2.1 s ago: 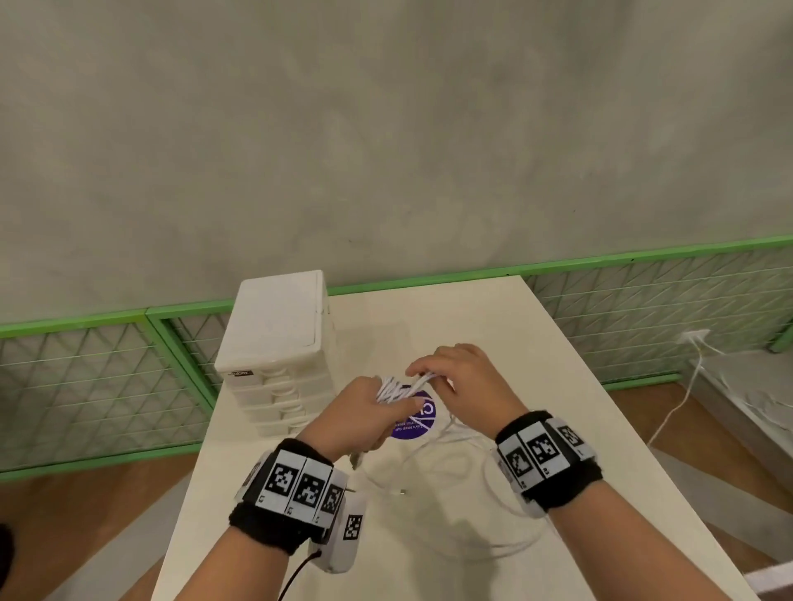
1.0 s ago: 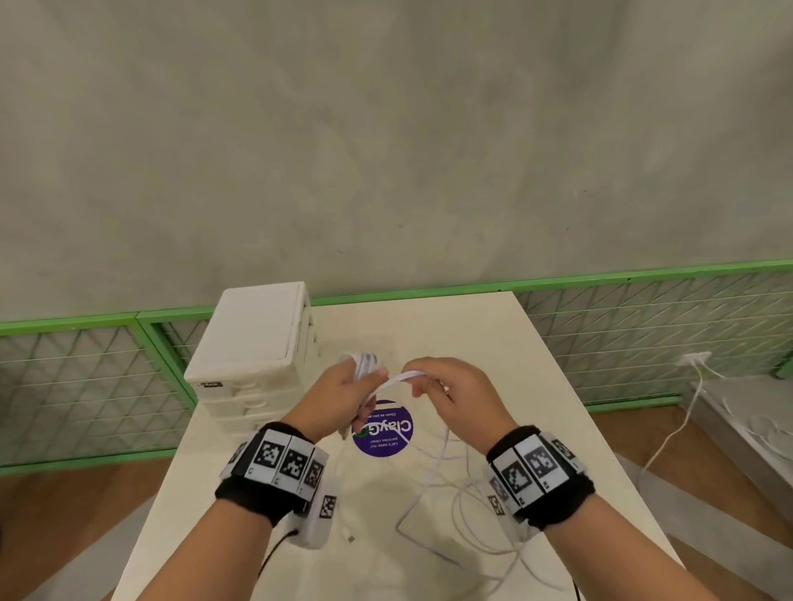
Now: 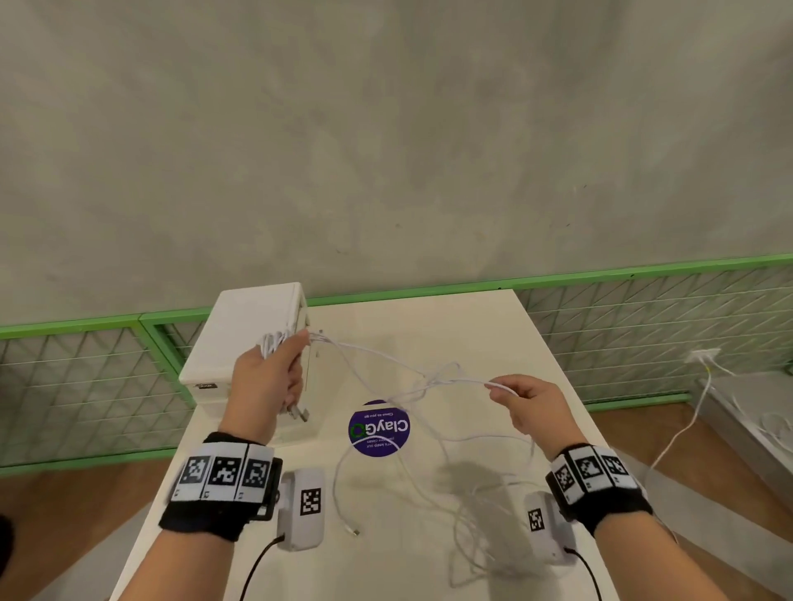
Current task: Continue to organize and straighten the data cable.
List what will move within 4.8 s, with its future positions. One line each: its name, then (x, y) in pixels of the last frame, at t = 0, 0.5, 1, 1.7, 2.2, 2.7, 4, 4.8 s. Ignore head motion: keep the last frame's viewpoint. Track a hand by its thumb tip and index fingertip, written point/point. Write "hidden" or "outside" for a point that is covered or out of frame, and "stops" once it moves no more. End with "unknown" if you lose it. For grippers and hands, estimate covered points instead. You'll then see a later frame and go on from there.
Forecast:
white data cable bundle: (283, 347) (293, 353) (367, 373) (384, 389) (361, 379) (360, 382) (349, 385) (337, 405)
left hand: (304, 333)/(286, 367) (317, 340)/(314, 364) (380, 351)/(401, 365) (410, 394)/(393, 404) (383, 368)/(371, 382) (376, 369)/(372, 398) (365, 374)/(357, 396) (356, 394)/(343, 411)
right hand: (491, 391)/(488, 386) (495, 368)/(489, 370) (451, 340)/(447, 346) (426, 368)/(421, 368) (408, 407)/(411, 401) (440, 376)/(448, 378) (441, 374)/(428, 365) (446, 380)/(442, 365)

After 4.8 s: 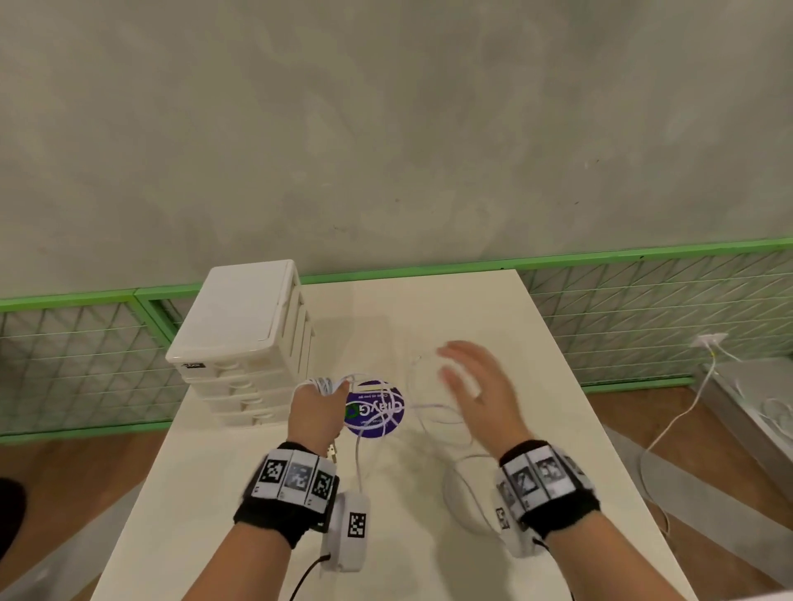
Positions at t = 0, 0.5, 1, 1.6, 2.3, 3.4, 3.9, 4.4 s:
white data cable bundle: (327, 388) (295, 393) (320, 387) (337, 384) (344, 389) (372, 349) (293, 341) (359, 397)
left hand: (347, 377)/(333, 394) (312, 384)/(301, 405) (339, 379)/(326, 393) (355, 377)/(340, 393) (380, 375)/(355, 402) (378, 316)/(379, 354) (263, 290)/(287, 304) (367, 349)/(379, 400)
right hand: (438, 366)/(435, 350) (518, 359)/(509, 354) (412, 391)/(401, 386) (398, 418)/(379, 397) (417, 408)/(414, 354) (371, 381)/(368, 353) (379, 441)/(372, 453) (383, 364)/(377, 365)

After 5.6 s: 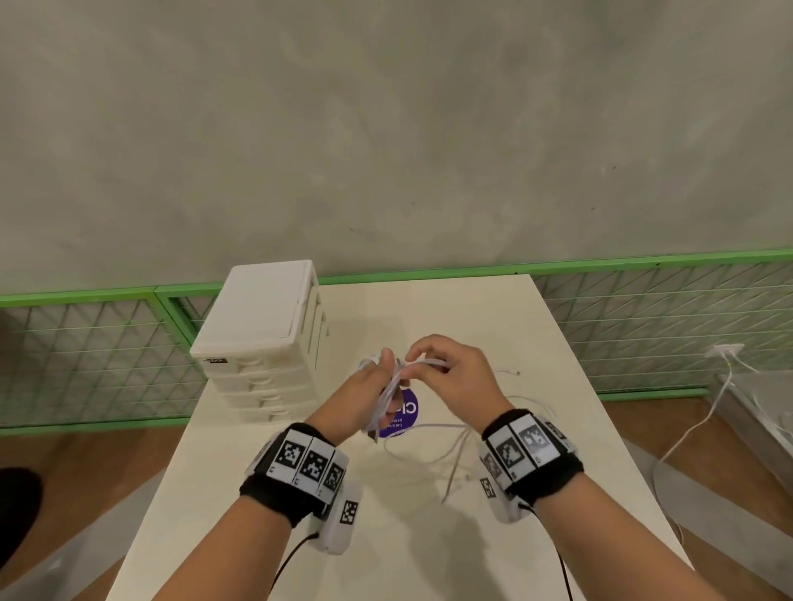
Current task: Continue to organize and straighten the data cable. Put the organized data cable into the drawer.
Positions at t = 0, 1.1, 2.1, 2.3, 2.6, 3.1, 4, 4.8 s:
white data cable bundle: (387, 390) (361, 345) (383, 370) (395, 360) (358, 327) (394, 409) (314, 309) (407, 386)
left hand: (395, 346)/(403, 392) (391, 342)/(376, 368) (408, 382)/(390, 394) (406, 342)/(398, 373) (374, 297)/(375, 313) (406, 354)/(412, 411) (355, 295)/(347, 303) (428, 390)/(416, 408)
right hand: (402, 366)/(402, 368) (404, 382)/(387, 380) (417, 335)/(408, 340) (410, 374)/(400, 372) (390, 433)/(381, 432) (404, 382)/(416, 363) (400, 438)/(382, 438) (429, 346)/(397, 356)

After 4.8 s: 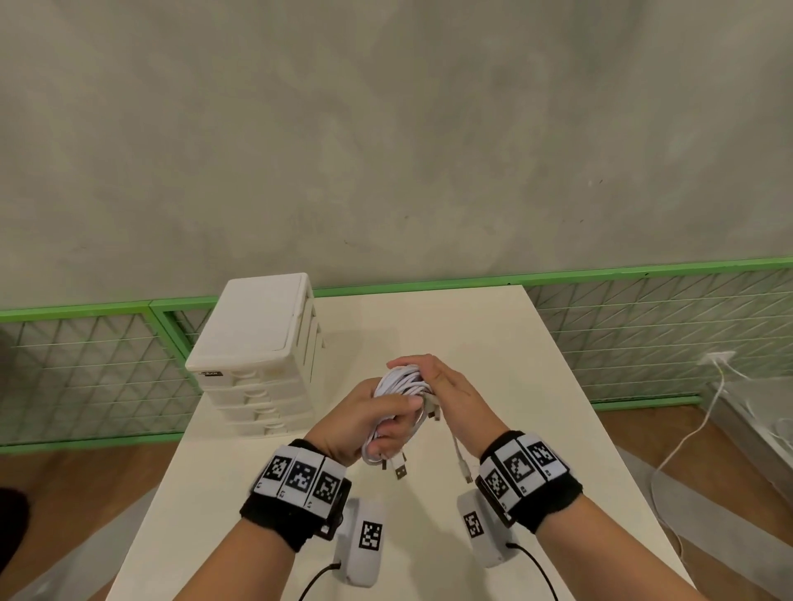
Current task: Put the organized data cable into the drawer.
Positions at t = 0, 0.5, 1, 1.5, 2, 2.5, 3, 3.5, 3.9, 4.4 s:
white data cable bundle: (400, 397) (426, 403) (453, 400) (398, 439) (309, 416) (296, 372) (301, 375) (304, 382) (305, 385) (255, 449)
translucent white plastic drawer: (270, 426) (270, 426) (270, 426) (270, 426) (270, 426) (270, 426) (268, 424) (258, 457) (253, 468) (224, 462)
left hand: (421, 400)/(409, 418) (433, 377)/(434, 385) (448, 371)/(452, 368) (396, 375)/(405, 384) (294, 368)/(314, 377) (269, 435)/(271, 438) (281, 430)/(282, 427) (267, 493)/(256, 491) (262, 509)/(263, 517) (243, 425)/(249, 429)
right hand: (422, 356)/(390, 367) (436, 365)/(420, 355) (490, 349)/(451, 347) (405, 381)/(394, 371) (319, 362)/(309, 376) (270, 349)/(275, 329) (280, 355)/(280, 338) (279, 355)/(281, 340) (278, 360)/(283, 341) (267, 409)/(268, 423)

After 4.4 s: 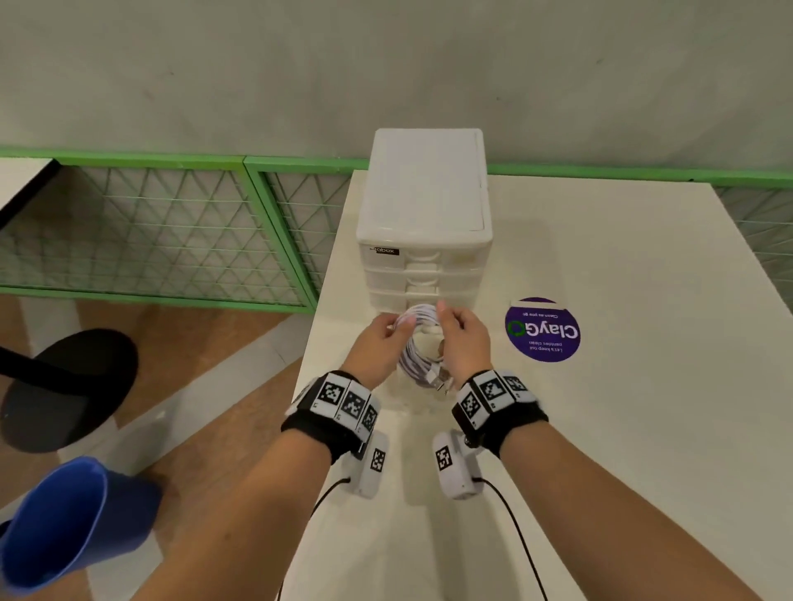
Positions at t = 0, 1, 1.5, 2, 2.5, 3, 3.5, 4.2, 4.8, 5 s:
white data cable bundle: (423, 344) (423, 354) (429, 350) (425, 346) (428, 345) (422, 350) (412, 352) (415, 338) (423, 329) (424, 328)
translucent white plastic drawer: (416, 372) (416, 372) (416, 372) (416, 372) (416, 372) (416, 372) (418, 354) (421, 341) stops
left hand: (414, 316)/(409, 320) (402, 333)/(395, 333) (434, 361)/(420, 319) (439, 364)/(421, 320) (439, 365)/(419, 318) (414, 348)/(421, 320) (368, 218)/(347, 218) (399, 217)/(364, 200) (404, 221)/(367, 205) (404, 222)/(369, 204)
right hand: (437, 302)/(432, 317) (454, 376)/(440, 339) (441, 378)/(434, 346) (447, 367)/(440, 331) (436, 348)/(431, 324) (412, 405)/(421, 333) (412, 401)/(420, 331) (414, 376)/(426, 317) (442, 359)/(450, 329) (455, 356)/(451, 331)

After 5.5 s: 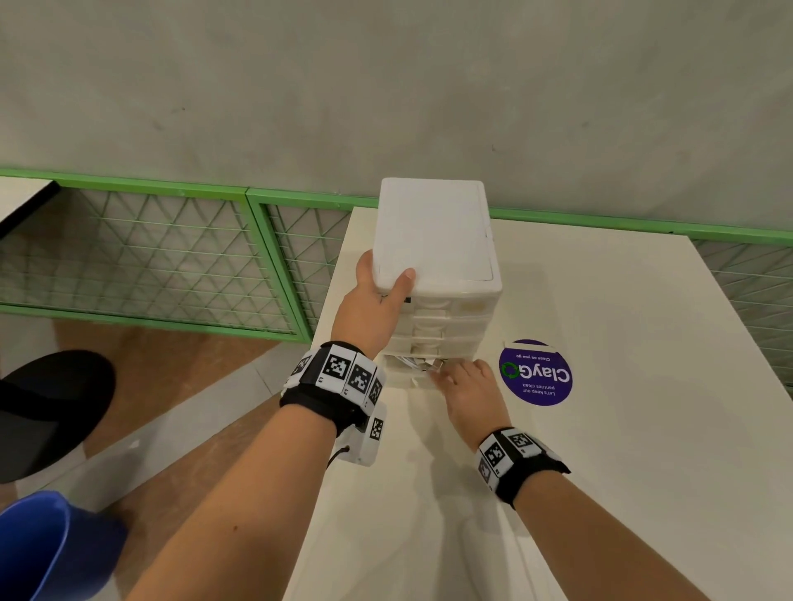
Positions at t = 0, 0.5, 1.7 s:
right hand: (454, 390)/(432, 373) (458, 398)/(437, 371) (435, 368)/(465, 346)

